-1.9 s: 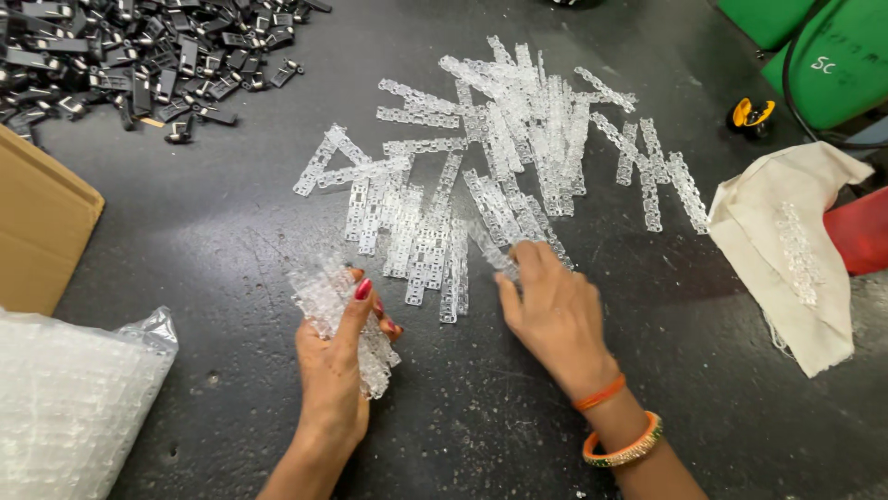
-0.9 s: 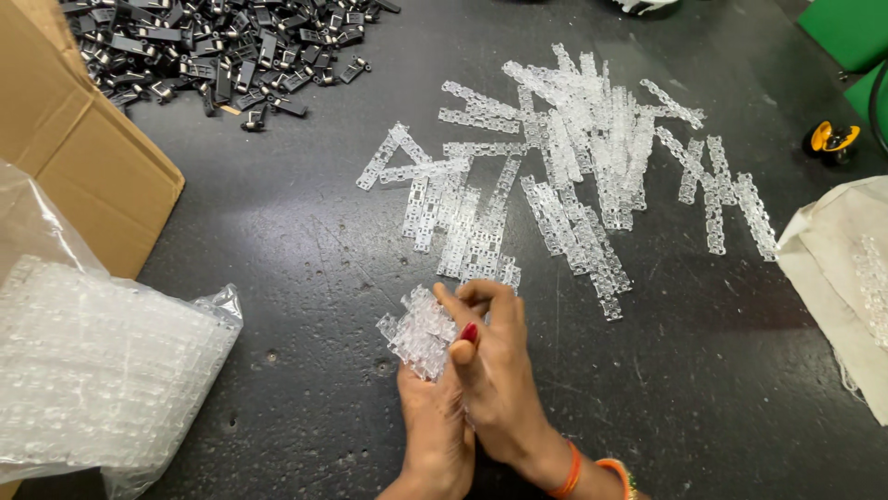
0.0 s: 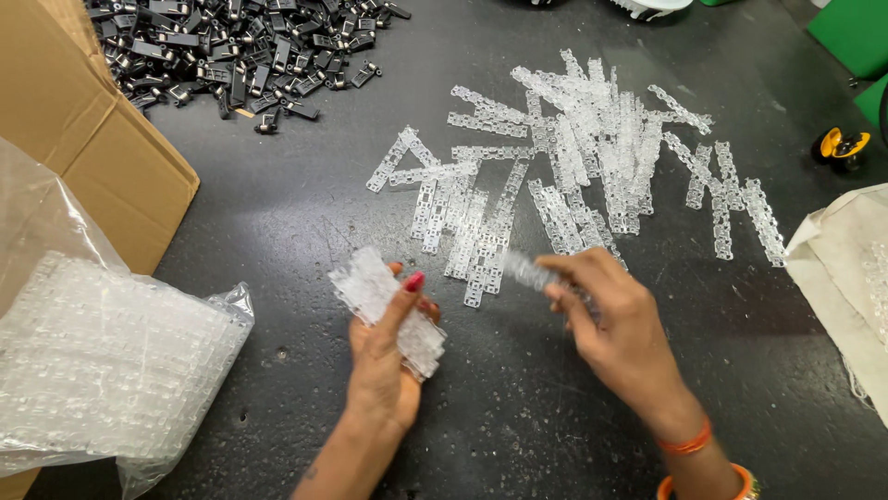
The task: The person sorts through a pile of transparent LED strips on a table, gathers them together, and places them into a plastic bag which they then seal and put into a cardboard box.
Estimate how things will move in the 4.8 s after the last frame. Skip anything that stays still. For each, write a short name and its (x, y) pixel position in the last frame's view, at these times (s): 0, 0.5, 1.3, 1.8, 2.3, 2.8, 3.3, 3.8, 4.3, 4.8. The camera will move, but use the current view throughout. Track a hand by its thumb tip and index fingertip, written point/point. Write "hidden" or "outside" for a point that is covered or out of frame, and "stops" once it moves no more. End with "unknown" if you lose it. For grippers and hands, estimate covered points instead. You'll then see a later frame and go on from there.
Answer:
stack of clear plastic strips: (386, 311) (404, 314) (389, 308) (441, 342) (432, 308) (395, 294) (397, 309) (436, 321) (425, 297) (410, 305)
left hand: (419, 291)/(405, 272) (456, 312)/(444, 295) (422, 287)/(398, 274) (475, 325)/(469, 304) (472, 311)/(440, 281) (436, 294)/(424, 275) (437, 297)/(426, 283) (480, 317)/(457, 289) (466, 307)/(432, 272) (446, 300)/(416, 270)
right hand: (551, 292)/(543, 268) (525, 296)/(528, 285) (590, 294)/(594, 275) (480, 340)/(478, 306) (525, 304)/(533, 292) (594, 292)/(599, 277) (586, 306)/(598, 291) (514, 321)/(505, 304) (560, 296)/(575, 272) (593, 300)/(609, 288)

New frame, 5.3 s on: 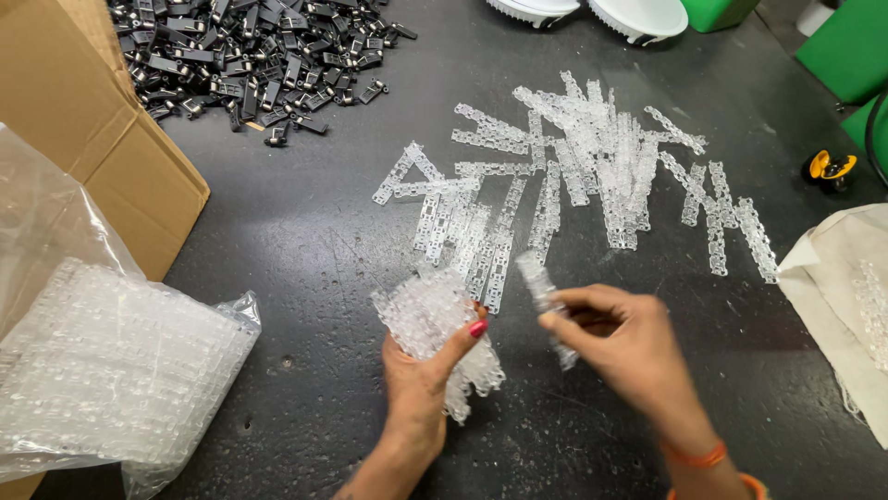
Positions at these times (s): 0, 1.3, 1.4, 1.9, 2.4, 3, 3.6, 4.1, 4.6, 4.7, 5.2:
stack of clear plastic strips: (437, 333) (530, 385) (514, 395) (515, 394) outside outside outside (65, 306) hidden hidden hidden
clear zip bag of strips: (117, 350) (117, 350) (117, 350) (117, 350) (117, 350) (17, 385) outside outside outside outside (8, 361)
left hand: (474, 330)/(434, 298) (543, 410)/(541, 348) (542, 407)/(537, 341) (539, 414)/(532, 360) outside outside outside (67, 362)/(14, 300) outside outside outside
right hand: (549, 326)/(550, 304) (549, 338)/(497, 299) (514, 363)/(489, 298) (505, 397)/(465, 321) (201, 261)/(154, 247) outside outside outside outside outside outside

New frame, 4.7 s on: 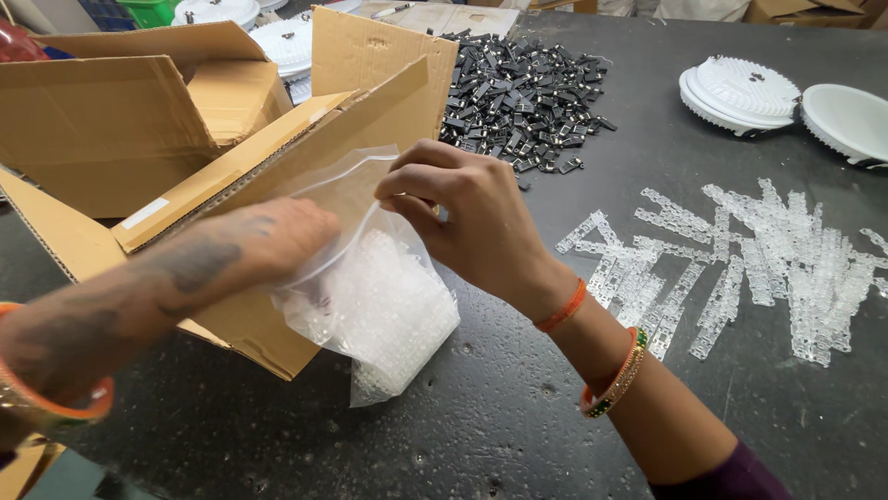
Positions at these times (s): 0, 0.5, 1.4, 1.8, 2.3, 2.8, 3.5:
clear zip bag of strips: (375, 285) (366, 290) (360, 279) (359, 265) (407, 307) stops
pile of clear plastic strips: (740, 268) (740, 268) (740, 268) (740, 268) (750, 282) (771, 281) (723, 283)
left hand: (324, 298)/(304, 267) (377, 198)/(372, 207) (291, 240)/(289, 231) (343, 268)/(335, 233) (646, 299)/(621, 238) (686, 324)/(667, 270) (710, 217)/(699, 183)
right hand: (387, 200)/(385, 197) (390, 184)/(383, 182) (452, 290)/(416, 278) (635, 306)/(637, 287) outside (782, 318)/(812, 283) (715, 198)/(723, 180)

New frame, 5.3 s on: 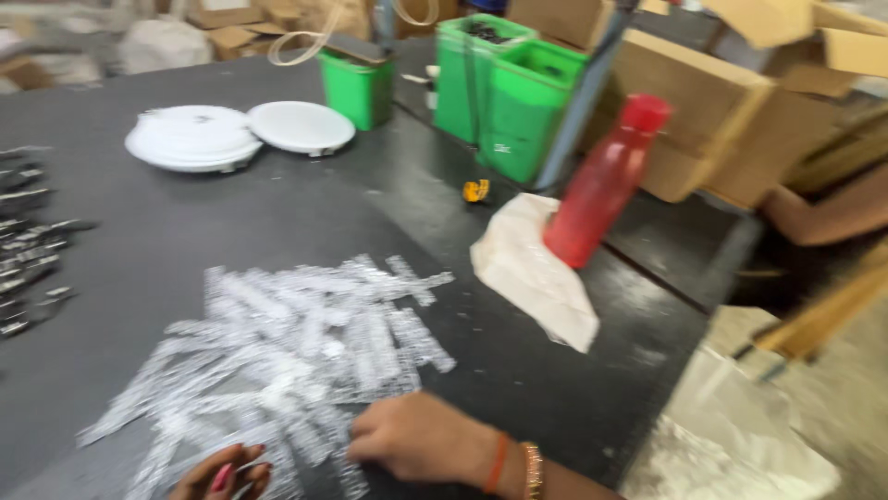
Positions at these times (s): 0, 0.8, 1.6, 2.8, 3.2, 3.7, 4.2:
left hand: (220, 470)/(226, 452) outside/(179, 485) (244, 497)/(257, 475) outside/(123, 489) outside/(141, 478) outside/(203, 466) outside
right hand: (376, 456)/(354, 459) (300, 454)/(304, 433) (348, 416)/(351, 414) (298, 444)/(284, 427) (292, 491)/(298, 452) (287, 465)/(284, 440) (304, 488)/(330, 443)

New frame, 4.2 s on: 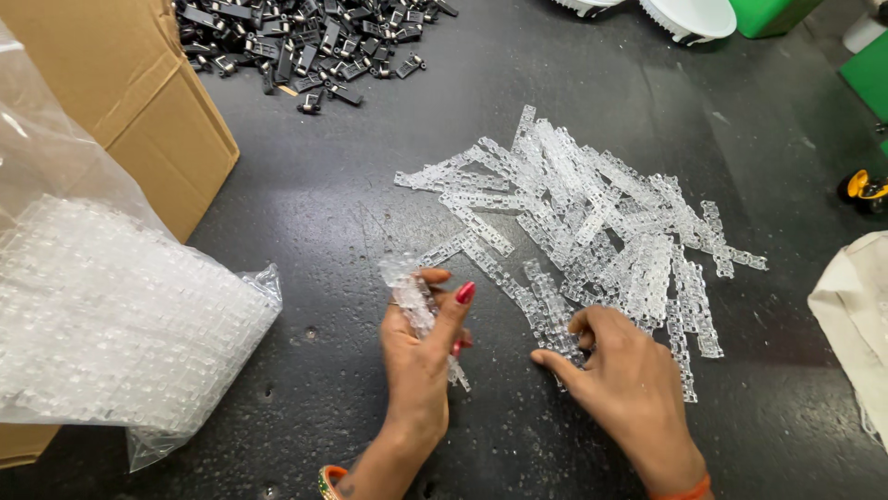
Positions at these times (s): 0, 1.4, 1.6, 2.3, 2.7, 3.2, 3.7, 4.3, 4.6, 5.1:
small stack of clear plastic strips: (420, 312) (470, 347) (382, 303) (453, 304) (443, 303) (409, 284) (468, 319) (434, 312) (426, 308) (436, 310)
left hand: (458, 297)/(450, 284) (493, 317)/(491, 302) (413, 274)/(418, 268) (436, 324)/(445, 293) (464, 320)/(456, 309) (458, 280)/(459, 276) (513, 332)/(502, 322) (454, 287)/(462, 300) (440, 284)/(443, 290) (449, 289)/(454, 281)
right hand: (543, 359)/(578, 339) (506, 372)/(513, 347) (539, 332)/(549, 313) (516, 359)/(503, 328) (490, 370)/(481, 329) (541, 327)/(539, 303) (510, 357)/(506, 337) (571, 336)/(574, 323) (558, 362)/(566, 340) (575, 320)/(573, 313)

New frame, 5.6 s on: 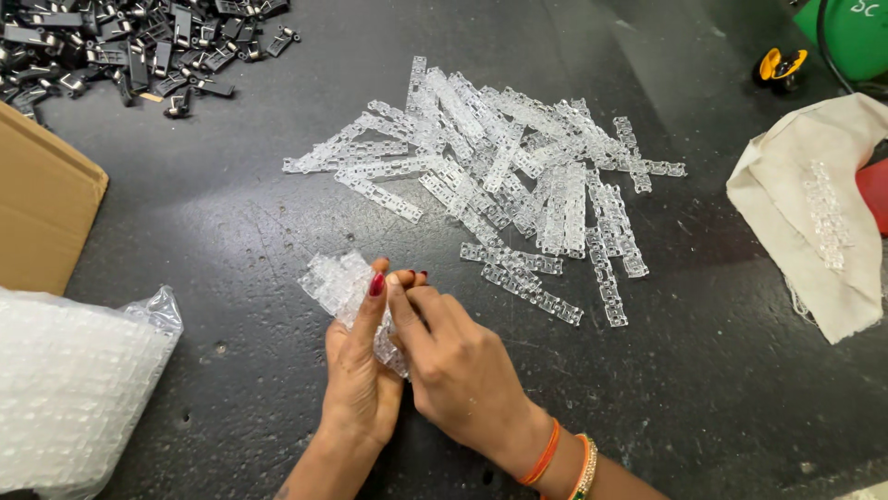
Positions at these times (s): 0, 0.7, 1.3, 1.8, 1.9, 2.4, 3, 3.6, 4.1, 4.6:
small stack of clear plastic strips: (355, 306) (320, 307) (328, 308) (327, 305) (327, 305) (331, 305) (351, 313) (395, 301) (308, 280) (305, 284)
left hand: (373, 288)/(379, 268) (342, 286)/(337, 278) (345, 280)/(344, 272) (343, 278)/(341, 269) (341, 278)/(341, 270) (346, 278)/(344, 270) (366, 285)/(361, 275) (429, 303)/(409, 274) (333, 262)/(341, 254) (331, 262)/(338, 257)
right hand: (400, 338)/(390, 272) (491, 263)/(511, 245) (522, 280)/(521, 262) (490, 269)/(502, 245) (491, 269)/(499, 251) (503, 270)/(510, 257) (466, 272)/(449, 233) (515, 238)/(526, 218) (554, 235)/(560, 220) (540, 241)/(555, 222)

